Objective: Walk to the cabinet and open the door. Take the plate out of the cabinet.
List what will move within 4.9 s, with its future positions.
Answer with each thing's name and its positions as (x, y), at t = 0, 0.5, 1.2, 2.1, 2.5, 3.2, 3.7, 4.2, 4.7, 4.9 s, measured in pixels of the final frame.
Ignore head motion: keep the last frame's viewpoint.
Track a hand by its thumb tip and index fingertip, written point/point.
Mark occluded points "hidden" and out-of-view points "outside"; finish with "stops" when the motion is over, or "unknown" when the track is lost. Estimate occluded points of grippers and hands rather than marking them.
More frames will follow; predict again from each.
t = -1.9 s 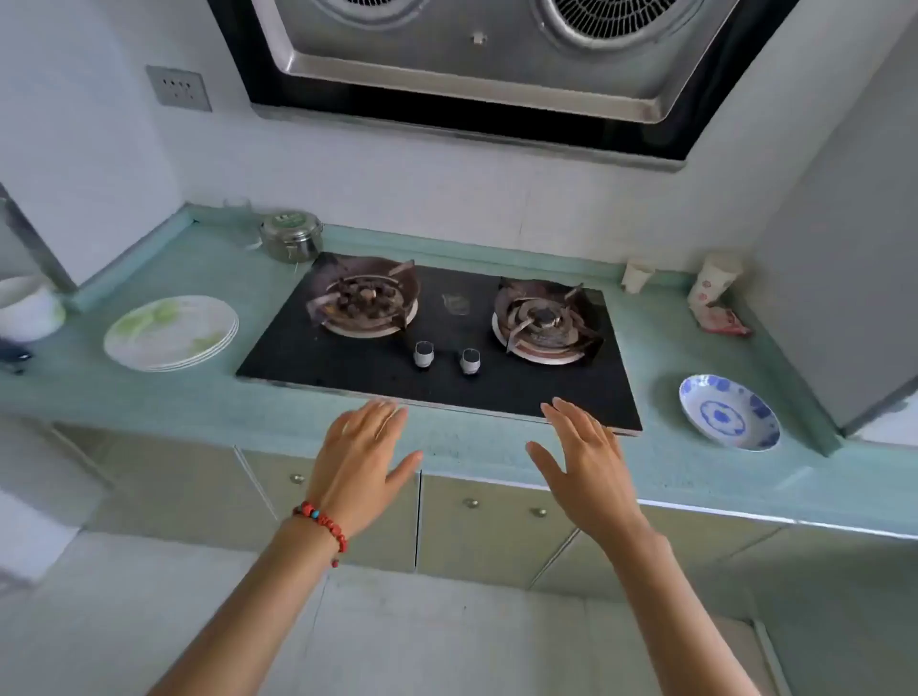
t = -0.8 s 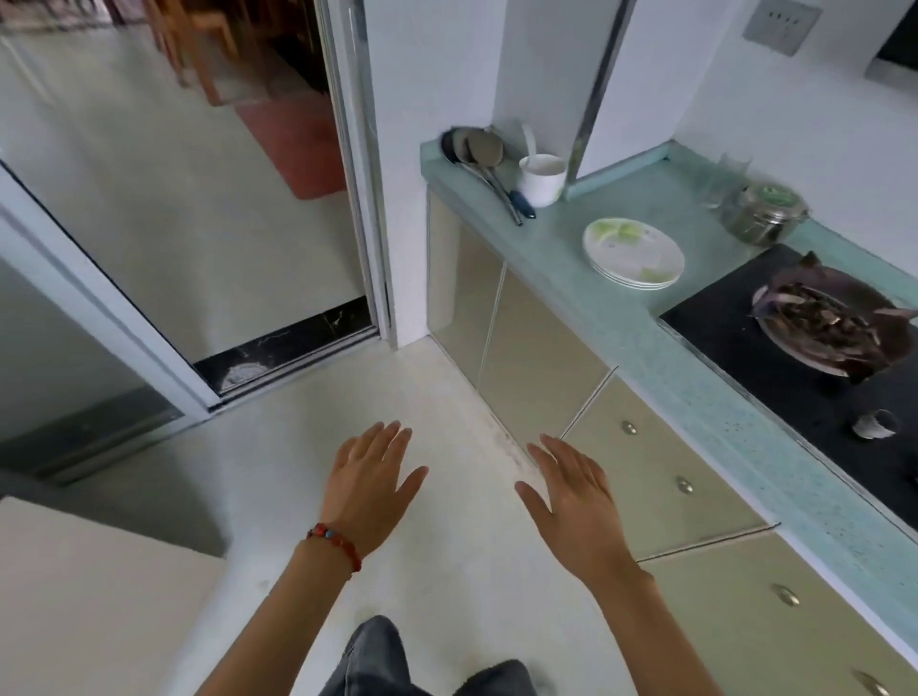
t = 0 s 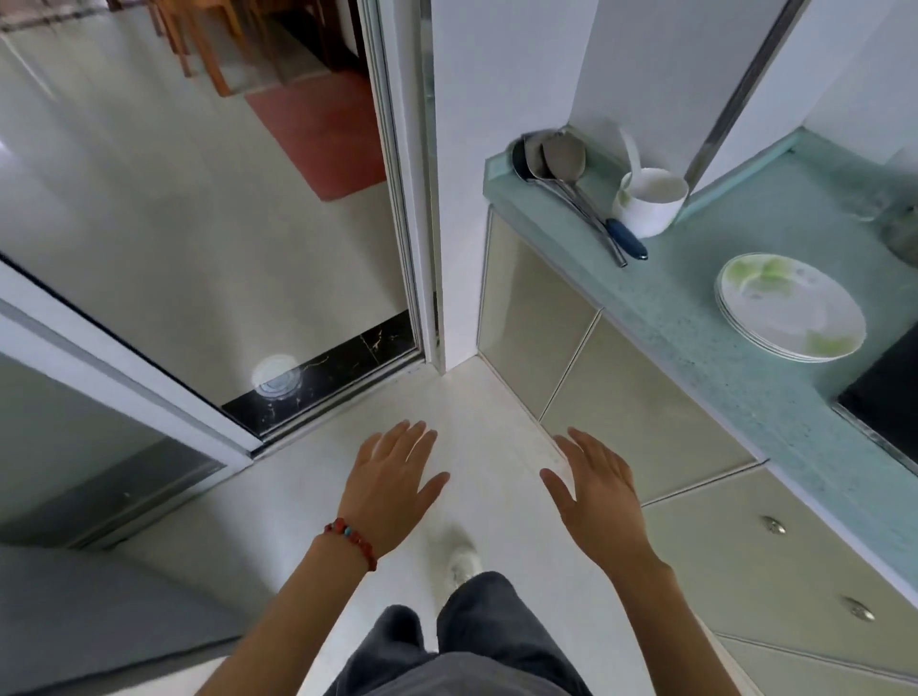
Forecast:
left cabinet door: (531, 316) (531, 316) (531, 316) (540, 308) (503, 280) (468, 288) (451, 285) (442, 271) stops
right cabinet door: (645, 413) (645, 413) (645, 413) (650, 424) (649, 448) (632, 477) (627, 496) outside stops
left hand: (445, 475)/(430, 435) (500, 343)/(504, 317) (565, 306)/(568, 306) (579, 310)/(580, 305) (527, 322)/(530, 319) (447, 315)/(447, 312) (408, 297)/(407, 299) (407, 342)/(409, 337) (475, 376)/(482, 362) (494, 376)/(503, 363)
right hand: (545, 469)/(556, 437) (559, 377)/(577, 366) (604, 331)/(608, 330) (592, 328)/(598, 328) (570, 361)/(568, 363) (557, 433)/(550, 434) (566, 492)/(561, 487) (538, 538)/(549, 547) (536, 455)/(548, 464) (554, 442)/(566, 450)

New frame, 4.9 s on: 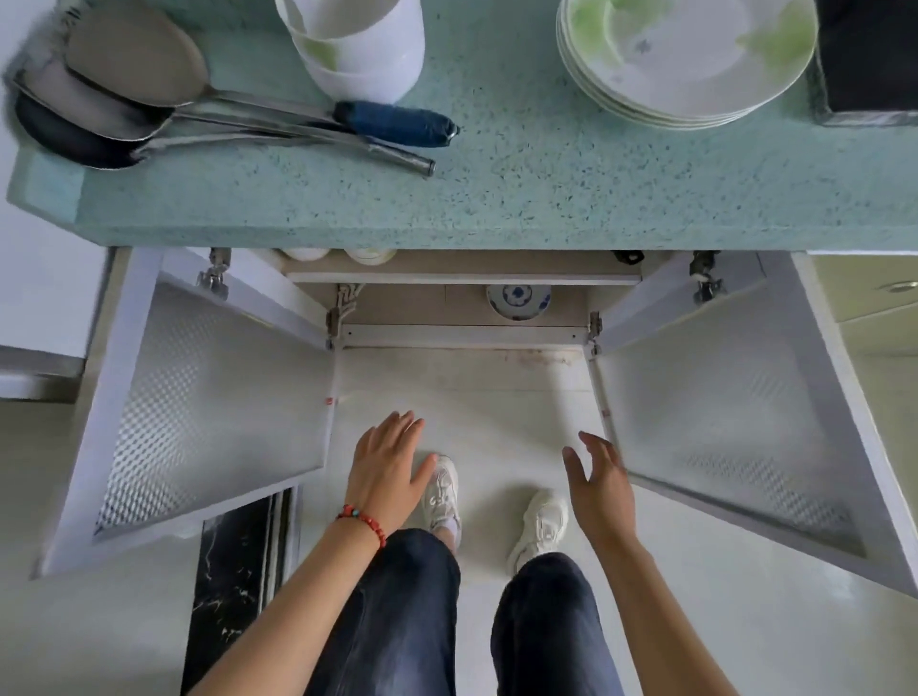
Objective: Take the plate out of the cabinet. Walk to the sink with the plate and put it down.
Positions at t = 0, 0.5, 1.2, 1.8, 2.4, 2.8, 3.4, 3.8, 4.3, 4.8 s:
blue and white floral plate: (518, 299) (518, 299) (518, 299) (515, 298) (509, 319) (509, 339) (558, 358) (589, 374) (631, 383) (753, 559)
left hand: (431, 451)/(418, 418) (470, 386)/(458, 366) (487, 323)/(478, 313) (487, 297)/(491, 296) (483, 323)/(482, 316) (478, 342)/(474, 332) (506, 358)/(511, 344) (514, 373)/(520, 355) (507, 376)/(519, 350) (546, 416)/(567, 387)
right hand: (570, 446)/(580, 430) (564, 384)/(571, 372) (540, 310)/(545, 309) (547, 291)/(545, 289) (542, 320)/(535, 317) (546, 334)/(543, 330) (598, 371)/(596, 364) (633, 394)/(628, 384) (679, 425)/(672, 410) (755, 577)/(767, 568)

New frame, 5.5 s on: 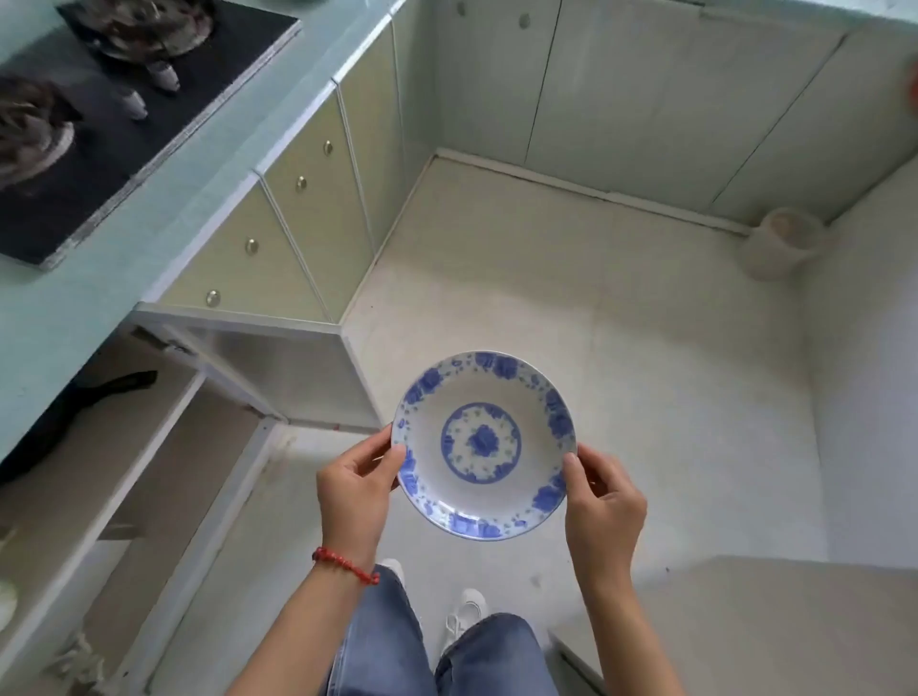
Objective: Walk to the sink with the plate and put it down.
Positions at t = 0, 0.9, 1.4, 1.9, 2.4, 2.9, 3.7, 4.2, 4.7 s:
blue and white floral plate: (483, 445) (632, 190) (707, 87) (693, 13) outside outside outside outside outside
left hand: (402, 447)/(398, 425) (570, 184)/(568, 172) (650, 91)/(650, 78) (647, 17)/outside outside outside outside outside outside
right hand: (568, 455)/(562, 444) (697, 207)/(697, 192) (761, 95)/(768, 74) (735, 25)/(741, 4) outside outside outside outside outside

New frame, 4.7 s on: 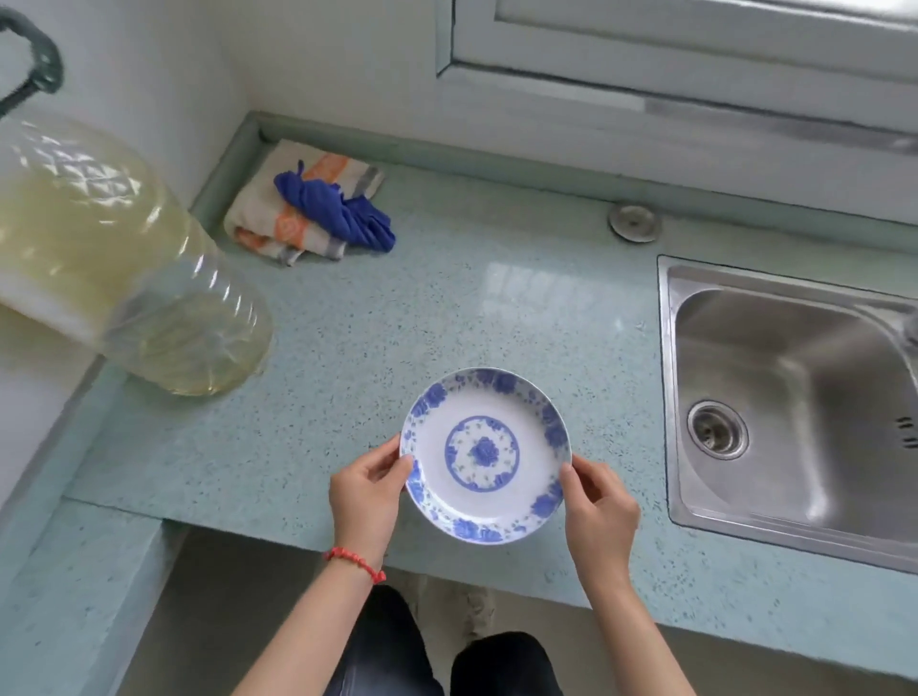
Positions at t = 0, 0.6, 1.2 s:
blue and white floral plate: (485, 455) (482, 373) (489, 306)
left hand: (409, 456)/(404, 431) (419, 370)/(414, 352) (430, 305)/(424, 291)
right hand: (561, 465)/(558, 455) (544, 383)/(544, 379) (546, 314)/(547, 313)

